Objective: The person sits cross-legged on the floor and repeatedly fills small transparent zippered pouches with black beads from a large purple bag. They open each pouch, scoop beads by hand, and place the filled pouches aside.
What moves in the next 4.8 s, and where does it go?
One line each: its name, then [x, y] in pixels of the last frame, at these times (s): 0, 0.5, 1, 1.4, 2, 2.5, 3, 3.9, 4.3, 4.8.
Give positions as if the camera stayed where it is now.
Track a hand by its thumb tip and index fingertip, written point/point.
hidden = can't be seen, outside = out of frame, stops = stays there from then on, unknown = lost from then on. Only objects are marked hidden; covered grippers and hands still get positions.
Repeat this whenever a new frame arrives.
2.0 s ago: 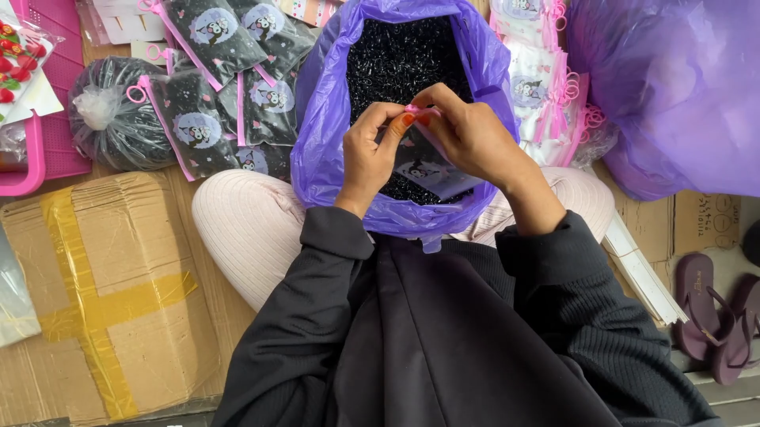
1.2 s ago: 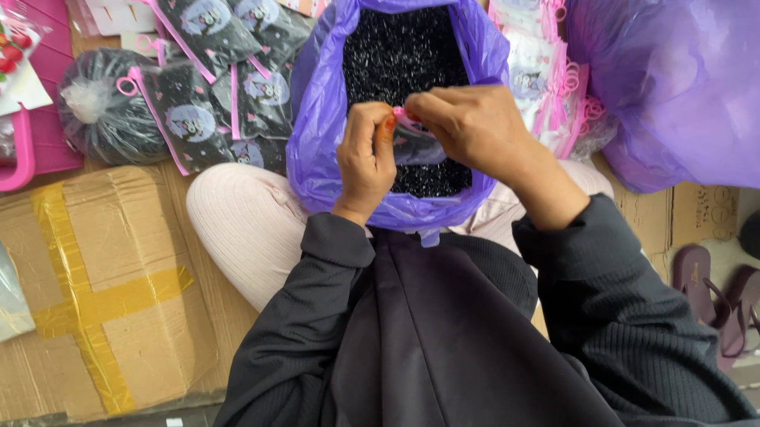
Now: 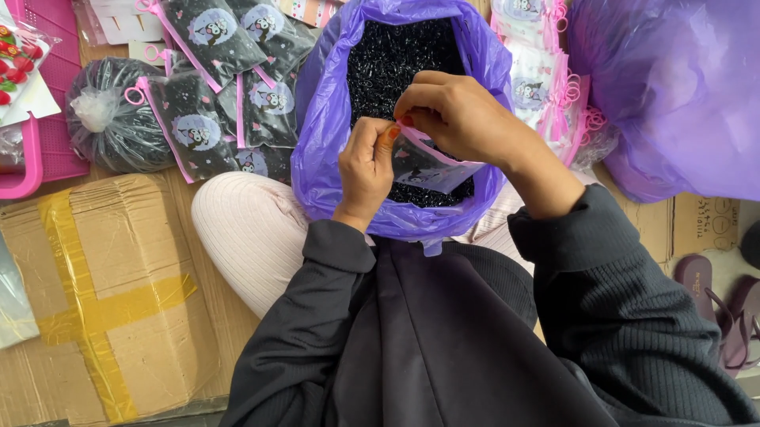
bead-filled clear pouch with pink zipper: [427, 163] [376, 146] [367, 128] [420, 120] [398, 129] [421, 138] [397, 150] [422, 173] [416, 174] [412, 179]
left hand: [392, 132]/[393, 136] [312, 114]/[321, 121] [284, 120]/[298, 126] [398, 151]/[389, 136] [341, 136]/[383, 85] [357, 152]/[400, 117] [299, 153]/[351, 129] [425, 171]/[416, 157] [404, 152]/[408, 153] [386, 140]/[397, 131]
right hand: [410, 113]/[402, 119] [447, 131]/[443, 133] [442, 135]/[441, 134] [457, 129]/[445, 124] [433, 148]/[441, 88] [434, 159]/[435, 85] [446, 132]/[452, 122] [431, 181]/[427, 147] [419, 156]/[426, 141] [431, 133]/[428, 138]

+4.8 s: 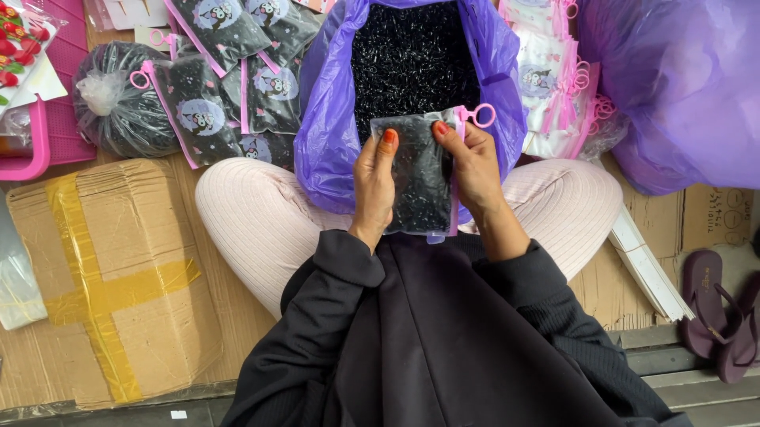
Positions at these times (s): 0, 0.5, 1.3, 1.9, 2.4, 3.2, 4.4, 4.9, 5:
bead-filled clear pouch with pink zipper: [419, 173] [443, 153] [442, 121] [429, 145] [404, 148] [427, 125] [222, 43] stops
clear cartoon pouch with pink zipper: [540, 82] [540, 82] [540, 82] [540, 82] [540, 82] [540, 82] [549, 101] [599, 101] [599, 110]
left hand: [394, 132]/[405, 124] [428, 176]/[428, 168] [404, 169]/[388, 139] [381, 143]/[413, 95] [330, 136]/[394, 103] [414, 174]/[412, 153] [241, 171]/[212, 147] [235, 177]/[211, 155] [228, 177]/[207, 153]
right hand: [439, 126]/[436, 132] [453, 100]/[447, 104] [441, 148]/[448, 133] [441, 164]/[435, 87] [405, 151]/[396, 103] [453, 125]/[455, 116] [581, 130]/[597, 117] [622, 129]/[625, 129] [628, 138]/[632, 138]

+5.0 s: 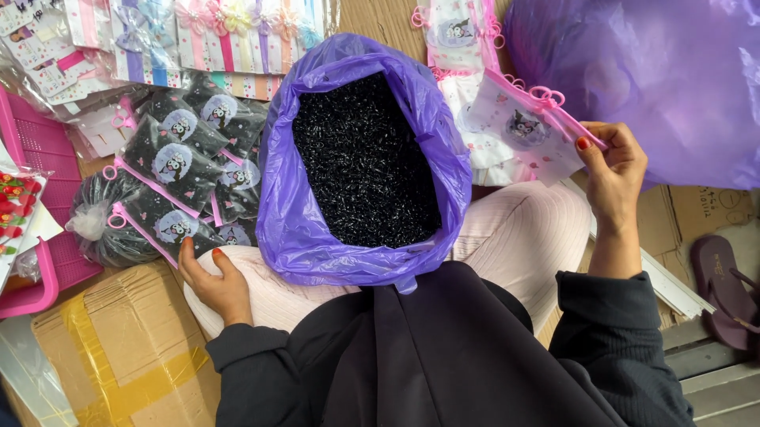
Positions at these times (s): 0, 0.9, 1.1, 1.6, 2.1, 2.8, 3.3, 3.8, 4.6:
clear cartoon pouch with pink zipper: [530, 128] [422, 218] [395, 231] [383, 225] [373, 223] [368, 178] [364, 177] [366, 179] [370, 205]
left hand: [215, 253]/[191, 238] [405, 179]/[390, 150] [380, 193]/[373, 185] [359, 211]/[354, 208] [349, 224]/[349, 215] [382, 236]/[377, 233] [398, 216]/[383, 203] [384, 215]/[391, 209] [348, 212]/[356, 182]
right hand: [579, 139]/[584, 138] [489, 191]/[493, 190] [443, 205]/[438, 197] [440, 192]/[434, 190] [410, 188]/[408, 187] [407, 189]/[406, 180] [401, 197]/[399, 198] [395, 186]/[395, 169] [395, 205]/[390, 206]

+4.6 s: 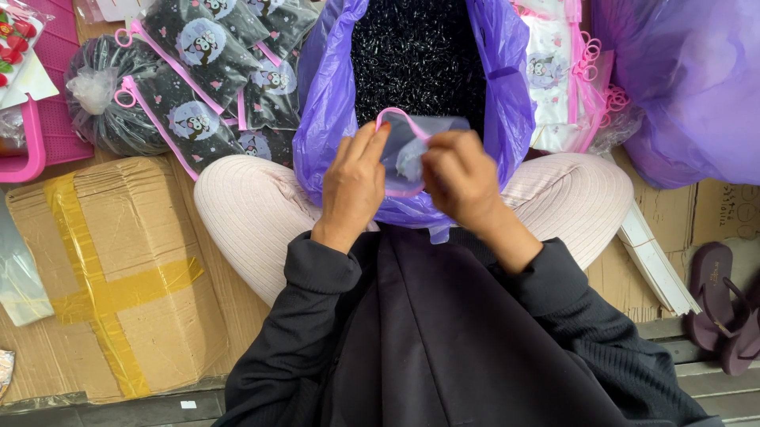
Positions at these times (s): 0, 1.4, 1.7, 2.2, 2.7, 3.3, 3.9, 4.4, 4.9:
clear cartoon pouch with pink zipper: [416, 152] [285, 150] [274, 156] [270, 149] [276, 150] stops
left hand: [373, 159]/[389, 129] [271, 198]/[260, 168] [252, 196]/[240, 168] [249, 190]/[237, 164] [251, 191]/[240, 165] [249, 185]/[237, 158] [249, 184]/[239, 157] [250, 181]/[239, 155] [248, 180]/[245, 153]
right hand: [428, 161]/[423, 161] [451, 98]/[430, 93] [347, 149]/[341, 103] [411, 119]/[437, 95] [362, 143]/[355, 137] [448, 90]/[444, 80] [463, 120]/[430, 104] [431, 162]/[414, 133] [403, 110]/[405, 63]

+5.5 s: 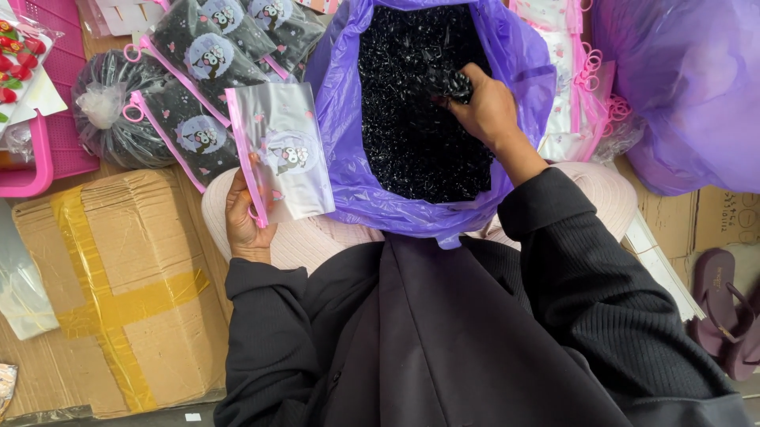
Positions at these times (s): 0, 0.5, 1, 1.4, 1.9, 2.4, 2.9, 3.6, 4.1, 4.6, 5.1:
right hand: [437, 96]/[456, 83] [435, 166]/[428, 133] [426, 107]/[438, 74] [437, 188]/[477, 148] [435, 130]/[454, 86] [438, 159]/[426, 146] [453, 138]/[465, 99] [388, 178]/[382, 116] [458, 115]/[468, 82] [438, 180]/[438, 141] [435, 91]/[461, 67]

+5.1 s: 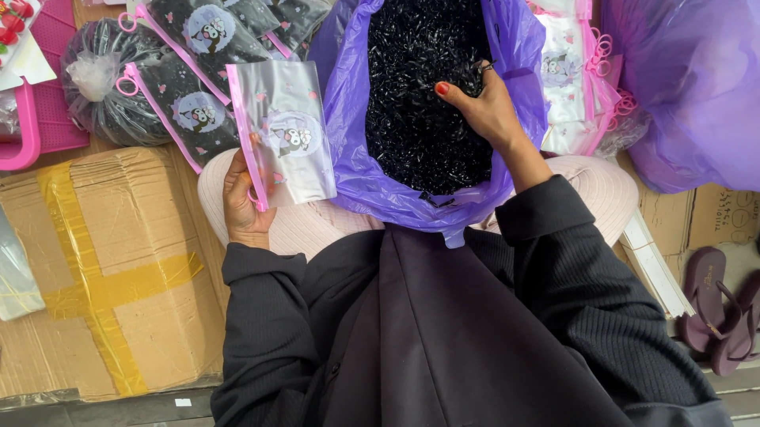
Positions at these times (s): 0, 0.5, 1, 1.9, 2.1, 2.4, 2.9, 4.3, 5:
clear cartoon pouch with pink zipper: [283, 133] [282, 131] [285, 132] [282, 131] [282, 127] [285, 128] [285, 128] [448, 75] [439, 95]
handful of black beads: hidden hidden hidden hidden hidden [411, 130] [459, 104] [459, 116] [455, 99]
left hand: [258, 168]/[253, 141] [256, 168]/[248, 145] [257, 167]/[249, 141] [259, 165]/[254, 137] [258, 164]/[252, 137] [259, 162]/[253, 135] [259, 161]/[255, 136] [408, 137]/[429, 96] [431, 141]/[451, 90]
right hand: [439, 83]/[464, 60] [433, 173]/[423, 150] [424, 101]/[437, 59] [461, 94]/[456, 89] [433, 99]/[418, 84] [411, 129]/[403, 119] [473, 104]/[443, 86] [458, 125]/[460, 100] [420, 102]/[431, 85]

